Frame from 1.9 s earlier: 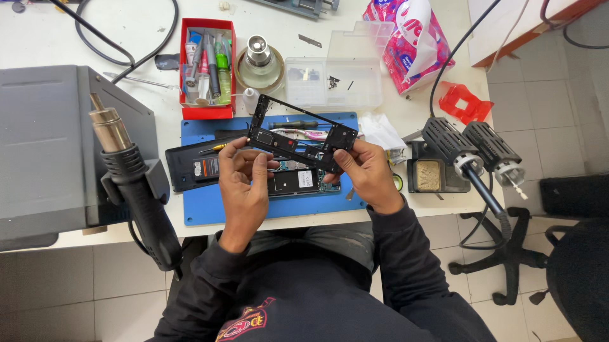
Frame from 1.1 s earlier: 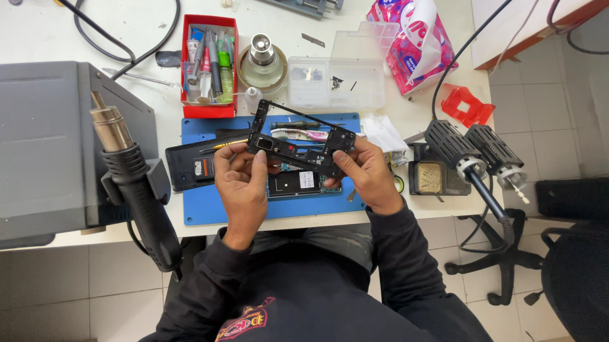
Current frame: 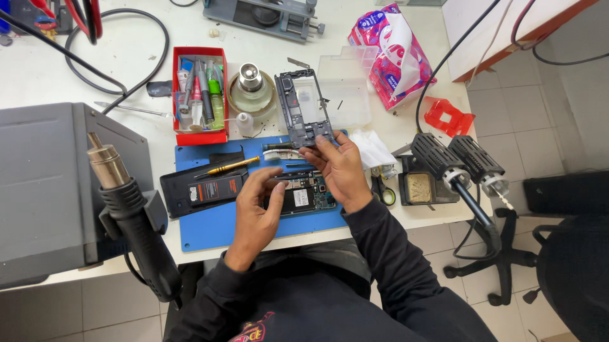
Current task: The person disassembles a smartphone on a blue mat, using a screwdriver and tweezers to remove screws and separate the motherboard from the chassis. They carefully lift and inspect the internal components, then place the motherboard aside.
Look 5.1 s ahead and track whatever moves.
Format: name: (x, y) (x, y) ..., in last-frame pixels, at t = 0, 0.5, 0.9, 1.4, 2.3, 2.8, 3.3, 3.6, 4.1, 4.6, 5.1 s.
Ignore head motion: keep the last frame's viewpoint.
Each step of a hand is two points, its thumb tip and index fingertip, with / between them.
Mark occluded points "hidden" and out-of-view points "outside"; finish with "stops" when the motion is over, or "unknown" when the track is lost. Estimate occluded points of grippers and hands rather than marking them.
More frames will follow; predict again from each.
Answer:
black precision screwdriver: (285, 145) (285, 145) (285, 145) (285, 145) (285, 145) (285, 145) (285, 145) (285, 145) (281, 134) stops
left hand: (279, 185)/(281, 167) (273, 189)/(276, 174) (273, 191)/(277, 177) (262, 188)/(264, 173) (267, 190)/(267, 188) (269, 191)/(266, 191) (270, 194)/(267, 195) (263, 192)/(264, 193) (260, 192)/(261, 191) (255, 193)/(256, 191) (267, 187)/(266, 181)
right hand: (319, 138)/(319, 135) (318, 138)/(310, 135) (319, 133)/(310, 143) (326, 157)/(322, 155) (307, 175)/(304, 175) (314, 164)/(311, 163) (304, 164)/(302, 164) (304, 169)/(305, 165) (302, 170)/(303, 168) (305, 163)/(304, 163) (300, 182)/(303, 169)

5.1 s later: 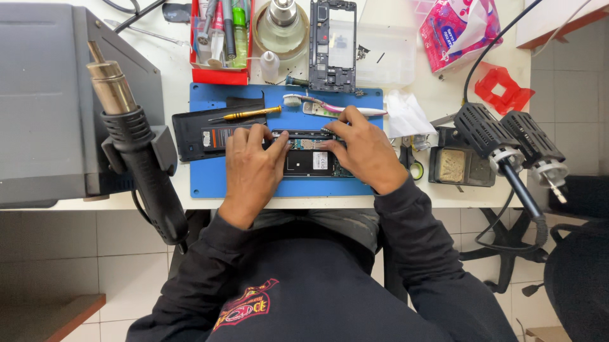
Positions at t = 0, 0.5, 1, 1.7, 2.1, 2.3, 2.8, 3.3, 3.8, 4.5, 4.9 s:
green tweezers: hidden hidden hidden hidden hidden hidden (354, 97) (356, 117) (349, 148) (346, 170) (340, 178)
black and silver stylus: (304, 135) (305, 136) (296, 130) (283, 135) (242, 123) (227, 122) stops
opened smartphone with exposed motherboard: (314, 155) (321, 155) (328, 157) stops
left hand: (287, 143)/(286, 137) (275, 141)/(275, 138) (266, 134)/(265, 139) (251, 140)/(251, 136) (232, 145)/(234, 139) (238, 145)/(234, 137) (271, 149)/(269, 142) (304, 150)/(303, 149) (301, 153)/(302, 152) (304, 149)/(304, 151) (303, 148)/(304, 150)
right hand: (323, 142)/(327, 129) (334, 141)/(336, 131) (342, 141)/(343, 131) (314, 134)/(311, 131) (272, 125)/(274, 122) (260, 125)/(258, 121) (337, 99)/(319, 109) (342, 123)/(346, 108) (339, 150)/(343, 141) (338, 168)/(336, 167) (329, 174)/(328, 171)

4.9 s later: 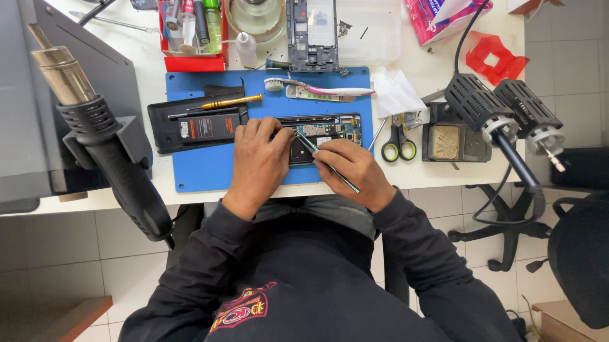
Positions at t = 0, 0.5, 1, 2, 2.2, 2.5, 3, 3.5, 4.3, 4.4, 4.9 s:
left hand: (290, 136)/(291, 137) (291, 136)/(291, 137) (291, 138)/(291, 139) (293, 137)/(300, 132) (292, 137)/(299, 133) (293, 137)/(299, 132) (292, 139)/(298, 130) (292, 138)/(298, 130) (293, 137)/(299, 128) (291, 137)/(299, 130) (263, 130)/(278, 119)
right hand: (315, 160)/(314, 157) (314, 166)/(308, 153) (310, 163)/(306, 153) (312, 167)/(307, 155) (312, 167)/(306, 156) (313, 165)/(305, 154) (315, 160)/(312, 151) (313, 159)/(309, 150) (314, 159)/(303, 149) stops

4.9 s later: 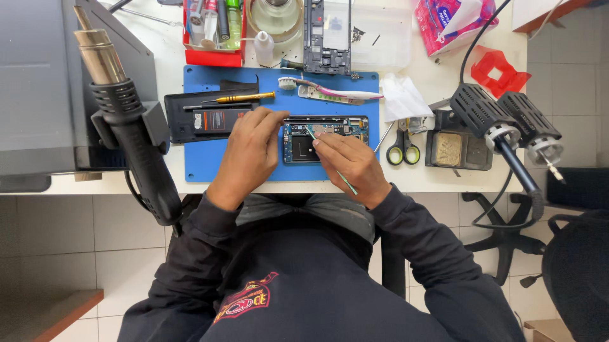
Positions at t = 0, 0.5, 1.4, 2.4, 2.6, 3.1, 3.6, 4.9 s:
left hand: (275, 125)/(290, 115) (277, 136)/(289, 127) (279, 147)/(285, 138) (289, 162)/(285, 134) stops
right hand: (319, 154)/(311, 144) (321, 154)/(314, 147) (324, 154)/(319, 143) (313, 158)/(304, 152) (312, 159)/(303, 153) (312, 158)/(304, 153) (312, 155)/(303, 153) (315, 150)/(307, 148)

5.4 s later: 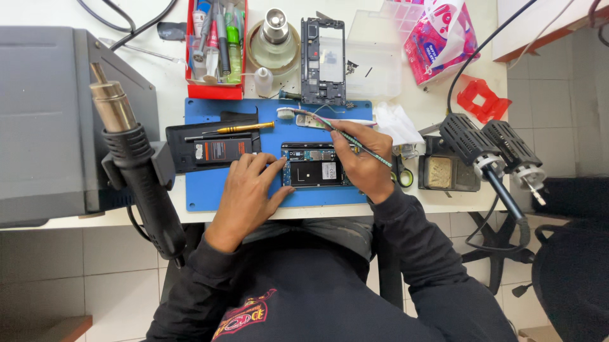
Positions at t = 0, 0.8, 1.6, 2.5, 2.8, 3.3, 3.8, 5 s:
green tweezers: (353, 142) (360, 130) (324, 179) (326, 178) (327, 179) (325, 179) (326, 179) (357, 133)
right hand: (335, 131)/(331, 123) (341, 125)/(342, 112) (309, 178)/(303, 170) (309, 177)/(301, 175) (308, 176)/(300, 174) (309, 176)/(300, 175) (309, 178)/(300, 176) (340, 125)/(336, 118)

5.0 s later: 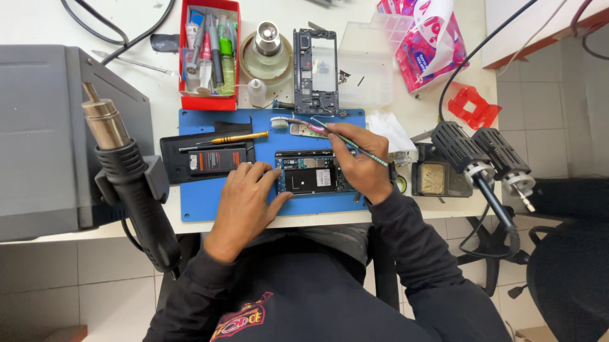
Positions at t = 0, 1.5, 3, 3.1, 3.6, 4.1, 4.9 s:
green tweezers: (350, 143) (295, 147) (281, 146) stops
gold precision screwdriver: (233, 139) (233, 139) (280, 146) (303, 156) (296, 167) (299, 173) (299, 174)
right hand: (334, 134)/(330, 127) (322, 140)/(319, 140) (298, 150)/(295, 148) (314, 155)/(313, 151) (293, 162)/(297, 165) (294, 166)/(298, 172) (293, 168)/(297, 173)

